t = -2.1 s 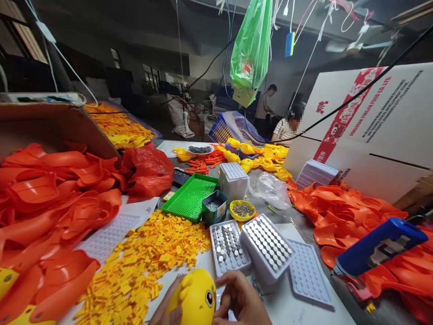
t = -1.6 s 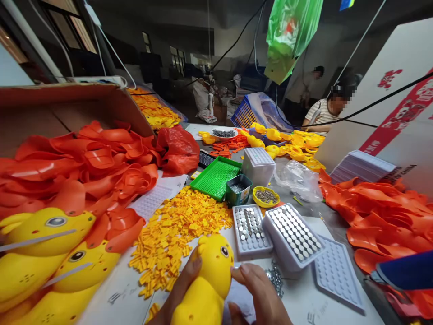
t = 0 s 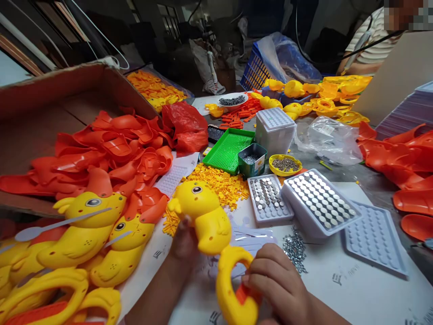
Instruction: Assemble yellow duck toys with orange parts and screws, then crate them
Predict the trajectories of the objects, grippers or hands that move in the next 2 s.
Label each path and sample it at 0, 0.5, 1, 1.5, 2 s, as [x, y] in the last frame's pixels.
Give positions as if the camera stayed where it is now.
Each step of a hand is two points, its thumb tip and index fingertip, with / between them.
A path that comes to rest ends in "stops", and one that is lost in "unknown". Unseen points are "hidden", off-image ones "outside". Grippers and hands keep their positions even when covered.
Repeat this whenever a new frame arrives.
yellow duck toy with loop handle: [214, 235] [202, 222] [204, 219] [202, 226] [196, 259]
left hand: [185, 213]/[204, 198] [179, 199]/[198, 191] [181, 199]/[194, 191] [182, 200]/[200, 190] [186, 213]/[226, 212]
right hand: outside/[245, 289] outside/[244, 286] [252, 323]/[240, 284] [251, 311]/[240, 280] [258, 247]/[249, 231]

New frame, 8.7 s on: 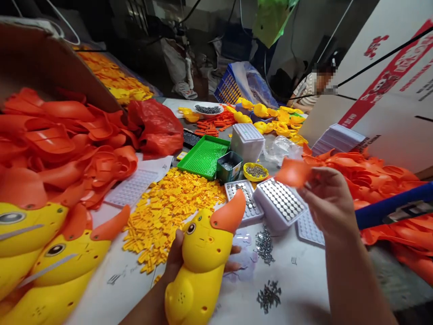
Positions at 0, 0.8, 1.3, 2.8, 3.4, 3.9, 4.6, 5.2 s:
yellow duck toy with loop handle: hidden [202, 315] outside hidden hidden hidden [222, 286] [226, 288]
orange lower beak: hidden [267, 270] [280, 291] hidden hidden hidden [241, 211] [236, 210]
orange upper beak: [293, 172] [291, 227] [258, 262] hidden hidden hidden [223, 209] [220, 211]
white plastic pull strip: hidden hidden hidden hidden hidden hidden [264, 230] [276, 264]
right hand: [299, 183]/[307, 166] [267, 225]/[264, 222] [249, 250]/[253, 251] [259, 233]/[262, 223] [235, 276]/[236, 270] [237, 262]/[239, 270] [250, 238]/[254, 235] [245, 247]/[244, 246]

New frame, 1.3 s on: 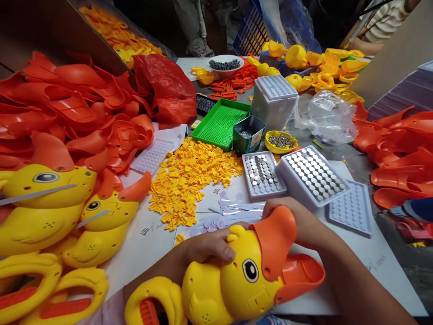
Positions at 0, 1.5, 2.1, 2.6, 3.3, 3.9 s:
yellow duck toy with loop handle: [213, 289] hidden hidden hidden [233, 258] [236, 262]
orange lower beak: [300, 276] hidden hidden hidden [257, 186] [252, 184]
orange upper beak: [275, 239] hidden hidden hidden [236, 182] [233, 183]
white plastic pull strip: hidden hidden hidden hidden [287, 210] [299, 249]
right hand: [265, 226]/[270, 227] [279, 212]/[284, 202] [249, 243]/[250, 239] [251, 232]/[253, 240] [267, 217]/[273, 215] [260, 224]/[259, 224]

